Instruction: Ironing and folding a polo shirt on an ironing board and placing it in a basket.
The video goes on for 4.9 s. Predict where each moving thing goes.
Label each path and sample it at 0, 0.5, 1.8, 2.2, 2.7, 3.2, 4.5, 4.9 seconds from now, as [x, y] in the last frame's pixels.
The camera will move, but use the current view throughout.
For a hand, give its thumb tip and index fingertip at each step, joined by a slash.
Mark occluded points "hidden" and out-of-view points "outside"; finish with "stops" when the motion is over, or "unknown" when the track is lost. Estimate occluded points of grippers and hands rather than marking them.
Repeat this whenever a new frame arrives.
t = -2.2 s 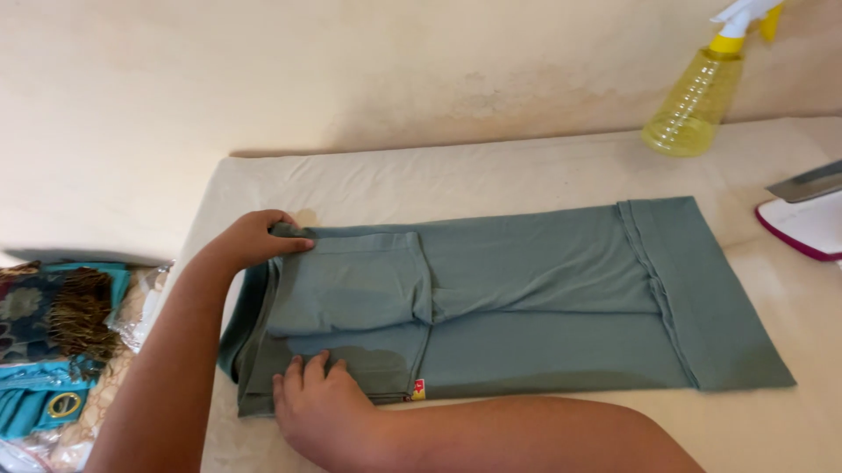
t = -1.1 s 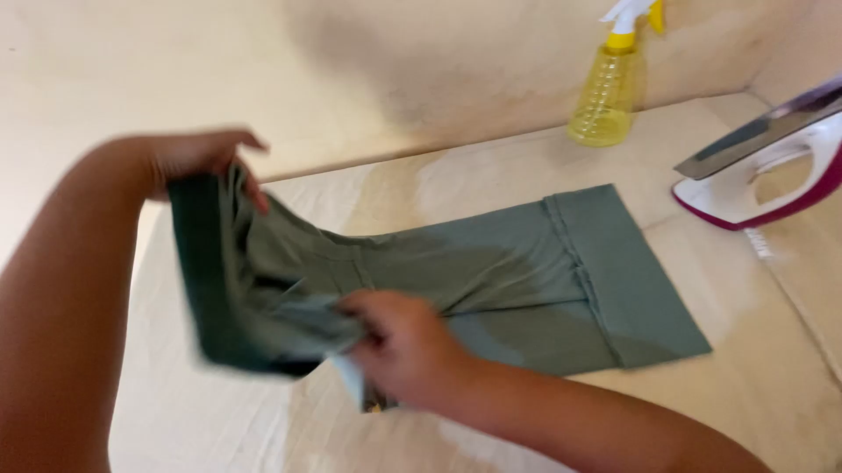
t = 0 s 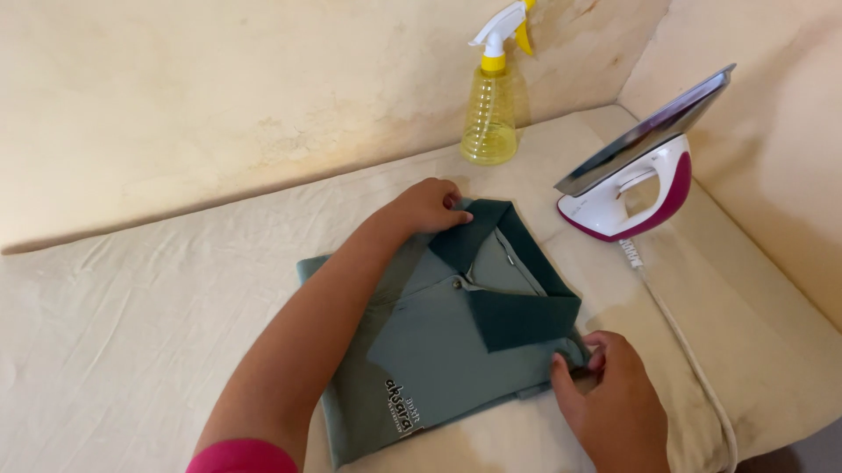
green polo shirt: [445, 335] [439, 326] [297, 289] [278, 276] [280, 269] [285, 269] [316, 284] [311, 280]
left hand: [472, 216]/[460, 206] [483, 213]/[465, 209] [208, 275]/[204, 263] [198, 343]/[194, 335] [181, 392]/[189, 384] [190, 350]/[217, 342] [198, 215]/[200, 215] [197, 220]/[198, 213]
right hand: [552, 361]/[580, 351] [556, 342]/[571, 340] [364, 245]/[388, 222] [380, 306]/[386, 296] [412, 330]/[409, 340] [410, 236]/[411, 239] [372, 172]/[379, 175] [363, 181]/[373, 181]

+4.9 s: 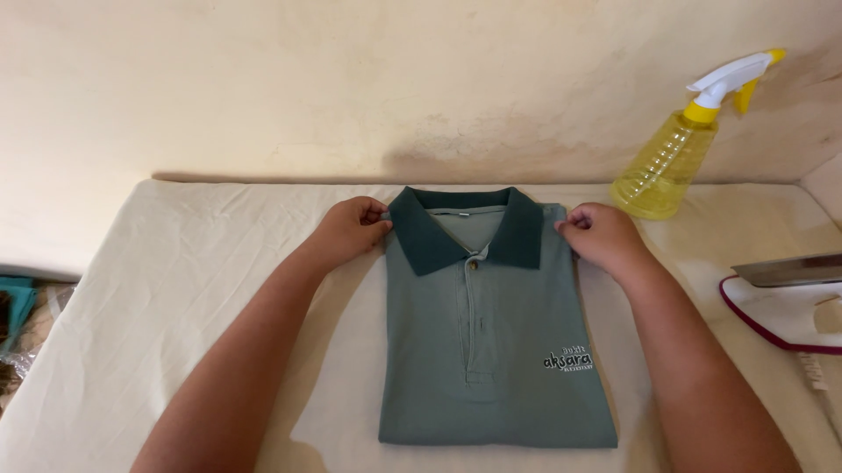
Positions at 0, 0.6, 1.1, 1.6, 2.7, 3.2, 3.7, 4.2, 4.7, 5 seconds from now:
left hand: [388, 227]/[385, 218] [387, 222]/[384, 208] [391, 227]/[378, 208] [393, 245]/[375, 218] [394, 272]/[375, 205] [389, 280]/[379, 202] [416, 241]/[388, 197] [470, 286]/[451, 231] [469, 281]/[456, 238] [460, 230]/[451, 231]
right hand: [559, 227]/[564, 228] [555, 219]/[561, 213] [560, 246]/[574, 249] [571, 252]/[574, 254] [564, 286]/[580, 291] [575, 292]/[588, 291] [524, 220]/[540, 178] [472, 266]/[489, 222] [472, 265]/[477, 233] [470, 263]/[475, 236]

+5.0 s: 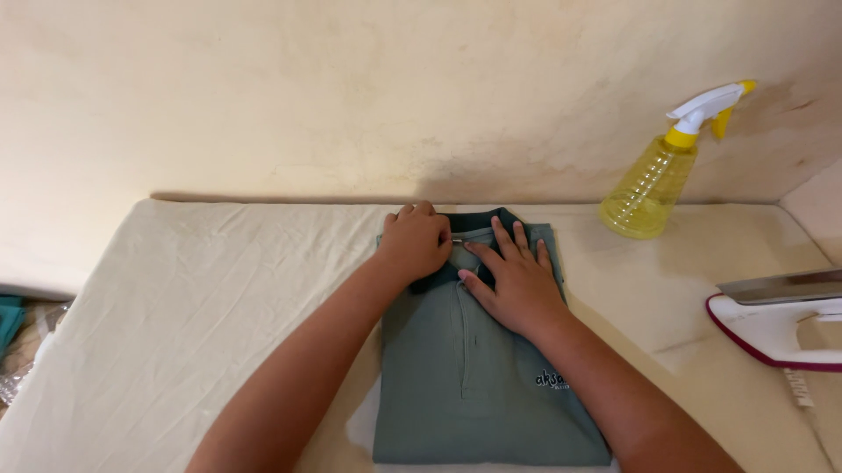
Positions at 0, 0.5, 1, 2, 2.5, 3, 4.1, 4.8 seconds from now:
white and magenta iron: [783, 318] [783, 318] [783, 318] [783, 318] [783, 318] [828, 263] [492, 320] [496, 327]
left hand: [452, 239]/[443, 240] [448, 239]/[448, 231] [442, 235]/[445, 230] [443, 238]/[452, 242] [442, 237]/[452, 242] [435, 238]/[453, 235] [414, 225]/[405, 218] [406, 220]/[403, 217]

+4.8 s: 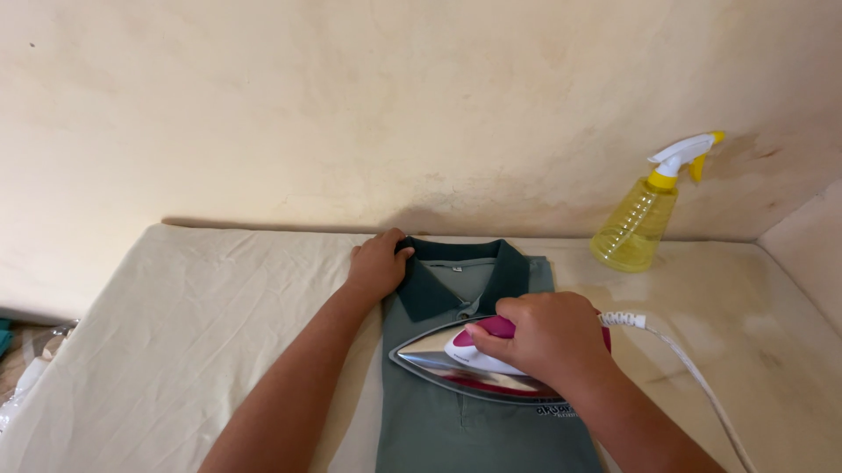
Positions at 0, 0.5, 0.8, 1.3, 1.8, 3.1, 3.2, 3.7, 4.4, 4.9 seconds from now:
white and magenta iron: [493, 351] [489, 412] [495, 418] [552, 433] [542, 382] [578, 295] [578, 288] [583, 289] [509, 295] [497, 279]
left hand: [407, 248]/[403, 246] [407, 245]/[403, 243] [406, 246]/[402, 244] [408, 246]/[404, 243] [410, 247]/[406, 244] [424, 250]/[413, 247] [423, 251]/[413, 249] [416, 245]/[414, 246] [408, 239]/[407, 235] [404, 240]/[424, 243]
right hand: [468, 334]/[512, 339] [459, 414]/[504, 395] [453, 443]/[496, 422] outside/[525, 469] [521, 368]/[560, 363] [540, 268]/[581, 286] [542, 261]/[579, 276] [552, 257]/[588, 280] [481, 266]/[518, 268] [475, 245]/[509, 253]

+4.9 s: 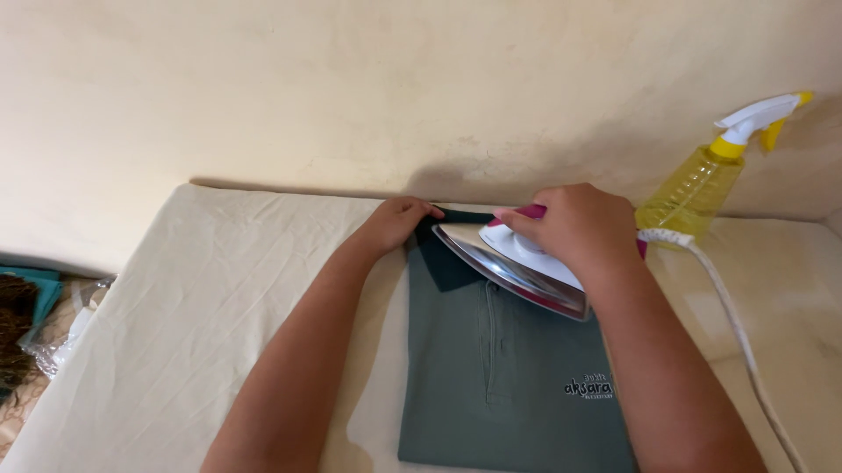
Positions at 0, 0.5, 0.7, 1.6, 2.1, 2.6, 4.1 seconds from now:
white and magenta iron: [526, 259] [498, 262] [496, 264] [493, 326] [514, 407] [557, 434] [652, 425]
left hand: [422, 207]/[443, 212] [418, 190]/[443, 210] [416, 192]/[441, 209] [427, 218]/[436, 210] [426, 212]/[438, 211] [432, 213]/[444, 212] [488, 219]/[489, 202]
right hand: [501, 217]/[539, 225] [473, 234]/[512, 235] [471, 237]/[506, 240] [461, 329]/[495, 299] [469, 446]/[507, 406] [534, 471]/[562, 432] [636, 441]/[669, 413]

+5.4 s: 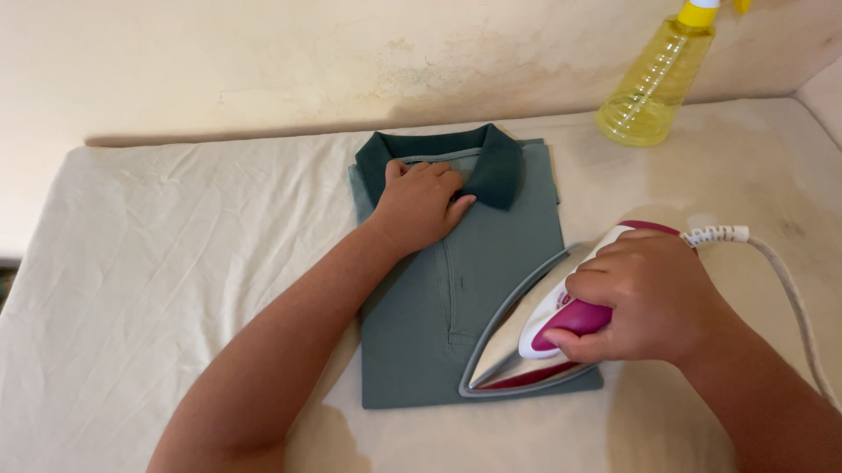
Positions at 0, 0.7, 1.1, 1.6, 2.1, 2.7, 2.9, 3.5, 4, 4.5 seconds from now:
white and magenta iron: [566, 315] [558, 251] [557, 263] [582, 264] [541, 312] [560, 360] [600, 276] [807, 179] [841, 177] [841, 177]
right hand: [550, 337]/[582, 307] [529, 287]/[569, 252] [535, 301]/[577, 270] [550, 289]/[605, 260] [514, 347]/[549, 308] [543, 377]/[590, 341] [610, 271]/[645, 260] outside outside [614, 387]/[602, 382]

